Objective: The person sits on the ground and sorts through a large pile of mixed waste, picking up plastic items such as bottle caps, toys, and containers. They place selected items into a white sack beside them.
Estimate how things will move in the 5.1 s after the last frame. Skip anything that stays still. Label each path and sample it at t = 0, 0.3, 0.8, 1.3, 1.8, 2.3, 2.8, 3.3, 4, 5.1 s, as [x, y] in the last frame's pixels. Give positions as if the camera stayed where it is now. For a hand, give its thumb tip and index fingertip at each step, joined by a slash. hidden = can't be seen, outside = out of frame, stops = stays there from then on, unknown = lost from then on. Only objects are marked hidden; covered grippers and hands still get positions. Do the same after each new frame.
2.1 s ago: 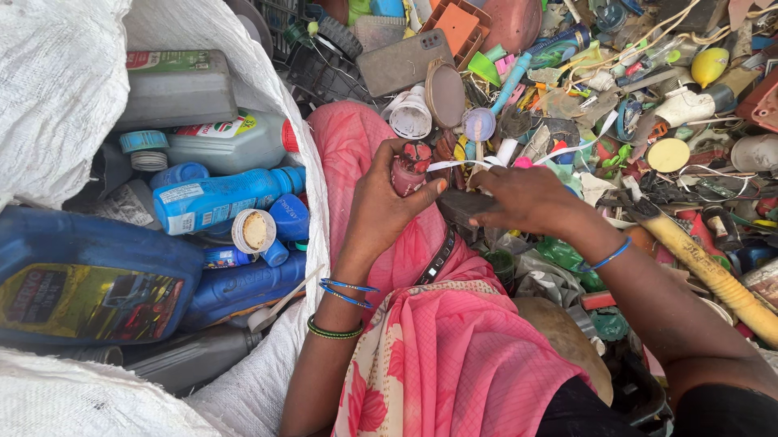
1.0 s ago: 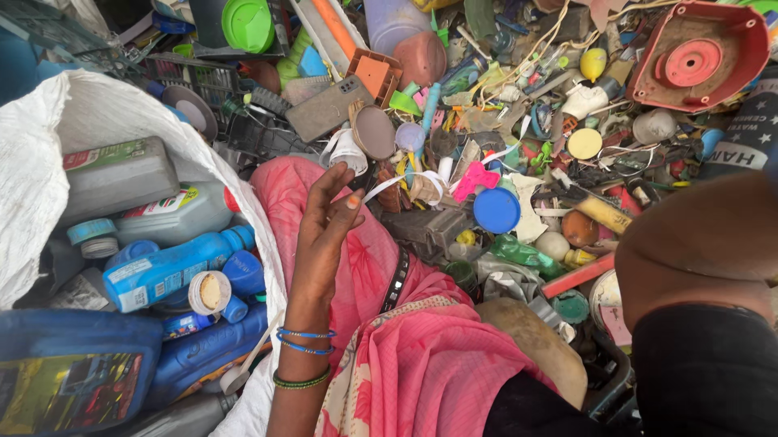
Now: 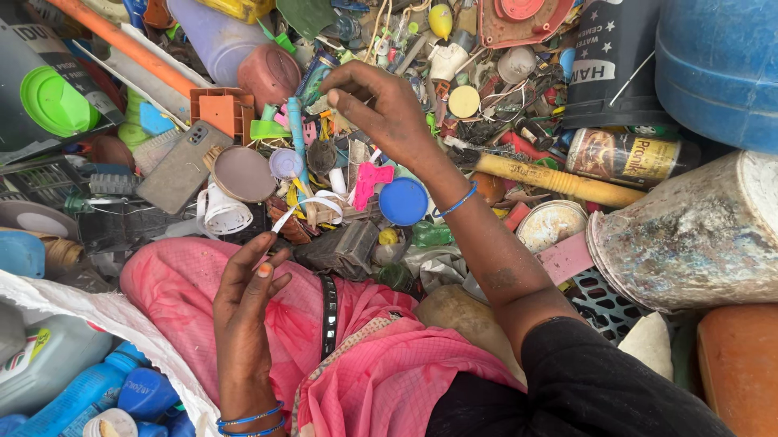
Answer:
red square plastic housing: [520, 17] [520, 17] [505, 21] [278, 125] [267, 113] stops
printed ID card: hidden hidden hidden outside outside outside outside [349, 77] [286, 261] [304, 265]
left hand: [264, 265]/[263, 239] [262, 265]/[260, 239] [279, 263]/[279, 238] [293, 262]/[295, 240] [294, 263]/[297, 242] [293, 262]/[296, 241] [286, 269]/[290, 247] [286, 277]/[286, 253] [300, 287]/[294, 258] [322, 285]/[322, 267]
right hand: [334, 97]/[330, 91] [456, 45]/[473, 17] [516, 60]/[549, 38] [327, 153]/[329, 106] [490, 66]/[525, 34] [443, 123]/[449, 104] [468, 52]/[485, 34] [384, 94]/[388, 84] [301, 194]/[281, 152] [299, 207]/[275, 174]

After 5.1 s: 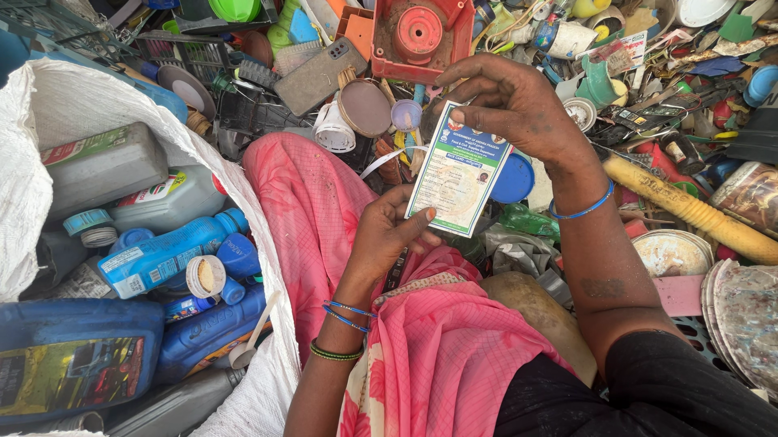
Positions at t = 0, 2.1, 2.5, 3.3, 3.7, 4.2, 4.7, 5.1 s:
pink toy gun: [491, 147] [491, 147] [491, 147] [478, 128] [396, 171] [400, 174] [361, 157] [372, 156]
teal plastic piece: [596, 83] [596, 83] [596, 83] [596, 83] [596, 83] [553, 77] [382, 168] [385, 170]
left hand: [429, 210]/[431, 195] [412, 197]/[417, 180] [414, 197]/[421, 182] [412, 183]/[426, 168] [382, 174]/[390, 157] [397, 178]/[396, 158] [368, 170]/[378, 153] [387, 176]/[388, 159]

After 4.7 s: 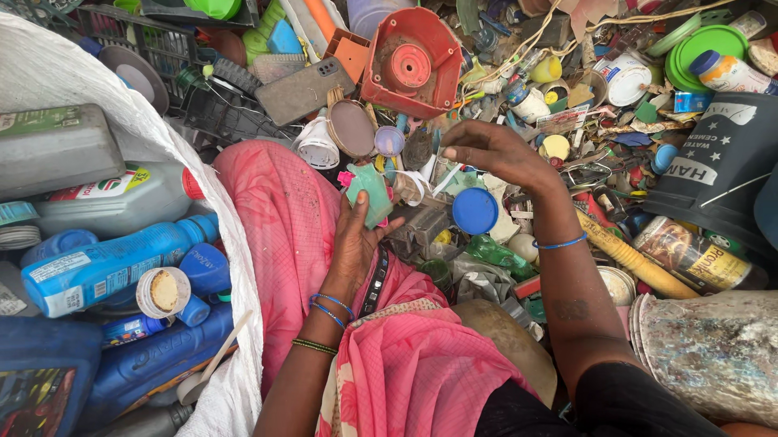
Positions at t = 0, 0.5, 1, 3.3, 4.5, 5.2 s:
teal plastic piece: [370, 194] [369, 197] [371, 200] [387, 174] [396, 174] [394, 171]
jagged pale green plastic scrap: [459, 181] [459, 181] [459, 181] [459, 181] [465, 159] [426, 150]
left hand: [363, 196]/[369, 179] [379, 203]/[377, 186] [377, 201]/[379, 184] [401, 167]/[396, 150] [386, 179]/[393, 166] [372, 166]/[396, 160]
right hand: [454, 159]/[451, 153] [463, 199]/[464, 165] [486, 152]/[488, 131] [452, 87]/[447, 43] [471, 171]/[484, 160] [442, 144]/[441, 149]

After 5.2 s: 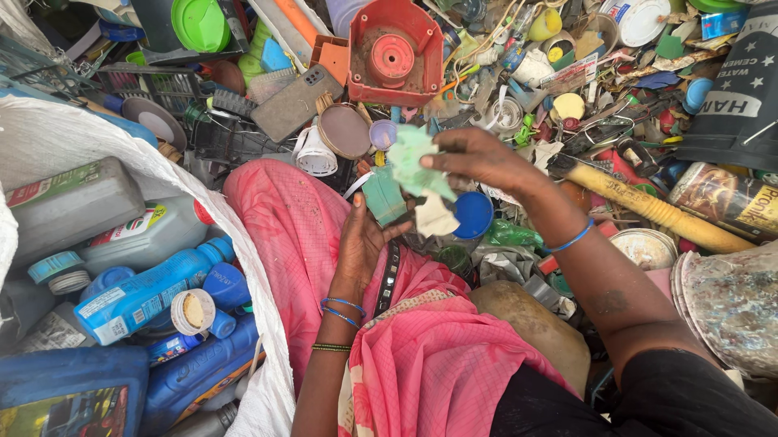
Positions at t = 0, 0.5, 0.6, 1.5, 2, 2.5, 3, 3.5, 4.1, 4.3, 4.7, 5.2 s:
teal plastic piece: [383, 197] [372, 177] [370, 180] [375, 177] [380, 176] [382, 176] [386, 177] [387, 172] [384, 172] [380, 172] [373, 176] [372, 177]
jagged pale green plastic scrap: [417, 163] [382, 202] [378, 206] [382, 202] [391, 200] [395, 198] [400, 198] [403, 195] [395, 194] [393, 194] [383, 197] [383, 205]
cream plastic scrap: [435, 216] [389, 248] [386, 251] [389, 247] [394, 247] [397, 246] [401, 246] [402, 243] [396, 243] [395, 242] [388, 245] [386, 249]
small blue bottle cap: hidden hidden hidden hidden hidden hidden hidden hidden hidden hidden [530, 91] [151, 211]
dirty beige strip: hidden hidden hidden hidden hidden hidden hidden hidden hidden hidden [560, 77] [235, 209]
left hand: [360, 195]/[386, 181] [383, 205]/[381, 189] [382, 205]/[381, 189] [385, 203]/[383, 187] [390, 202]/[390, 188] [394, 201]/[394, 188] [399, 201]/[396, 188] [400, 200]/[396, 185] [393, 200]/[394, 188] [391, 200]/[393, 188] [384, 198]/[383, 185] [383, 207]/[382, 189]
right hand: [427, 161]/[430, 162] [462, 90]/[470, 76] [456, 71]/[463, 71] [450, 103]/[474, 74] [401, 91]/[420, 60] [421, 66]/[438, 18] [530, 73]/[565, 58] [394, 84]/[418, 55] [561, 103]/[575, 90] [549, 111]/[560, 93] [524, 94]/[531, 85] [281, 161]/[253, 77]

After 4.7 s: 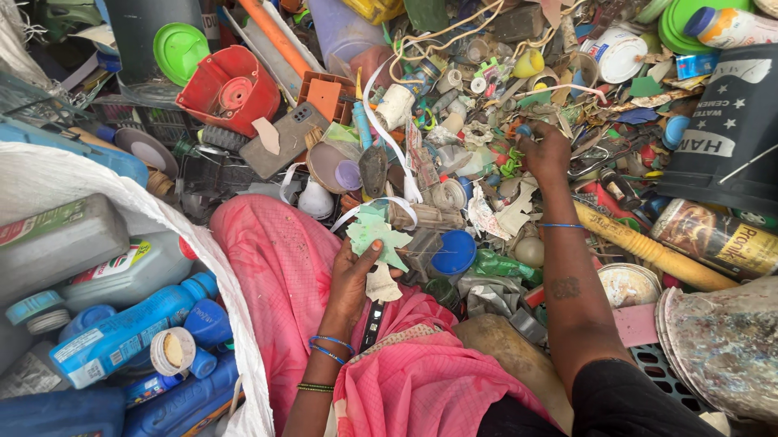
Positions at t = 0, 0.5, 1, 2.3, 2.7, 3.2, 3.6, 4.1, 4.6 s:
teal plastic piece: [368, 215] [368, 216] [367, 216] [367, 218] [365, 217] [369, 218] [344, 213] [309, 205] hidden
cream plastic scrap: [382, 284] [380, 289] [375, 287] [376, 289] [375, 287] [378, 287] [375, 285] [350, 279] [126, 362]
green toy truck grille: hidden hidden hidden hidden [522, 155] [489, 138] [363, 244] [327, 235] [93, 326]
small blue bottle cap: [524, 131] [148, 246] [110, 257] stops
red round cap: hidden [166, 264] [90, 288] stops
dirty beige strip: [553, 118] [232, 246] [228, 257] stops
left hand: [379, 238]/[379, 223] [378, 247]/[378, 228] [373, 244]/[374, 225] [370, 245]/[371, 226] [369, 244]/[370, 224] [366, 240]/[373, 225] [357, 242]/[362, 224] [322, 234]/[327, 220] [68, 348]/[65, 289]
right hand: [518, 134]/[525, 126] [276, 214]/[251, 134] [488, 174]/[497, 153] [494, 167]/[521, 147] [524, 131]/[541, 133] [486, 120]/[502, 102] [349, 216]/[349, 205] [538, 162]/[553, 154] [544, 173]/[543, 166]

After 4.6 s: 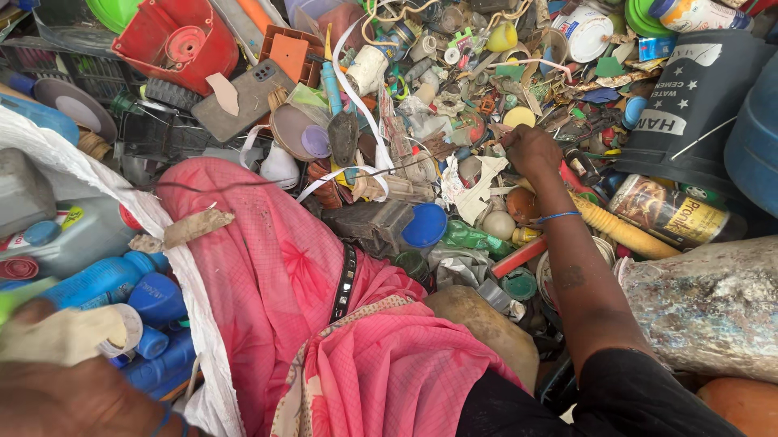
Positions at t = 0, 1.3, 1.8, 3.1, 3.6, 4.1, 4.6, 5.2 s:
teal plastic piece: hidden [376, 202] [376, 198] hidden hidden [359, 203] [364, 204] [369, 203]
cream plastic scrap: [67, 336] [361, 278] [363, 272] [342, 278] [346, 271] [357, 281] [360, 280] [364, 279]
green toy truck grille: [22, 295] [373, 231] [375, 228] [351, 230] [359, 231] [366, 231] stops
black toy car chassis: hidden [540, 114] [446, 132] [446, 132] [446, 132] [446, 132] [464, 110] hidden
left hand: outside [369, 234]/[371, 221] [371, 231]/[373, 221] [350, 236]/[356, 213] [347, 231]/[355, 210] [360, 233]/[364, 221] [359, 233]/[362, 221] [362, 231]/[367, 224]
right hand: [511, 150]/[510, 143] [565, 126]/[565, 106] [609, 162]/[608, 160] [382, 127]/[391, 125] outside [460, 120]/[478, 86] [481, 116]/[496, 106] [437, 104]/[449, 66]

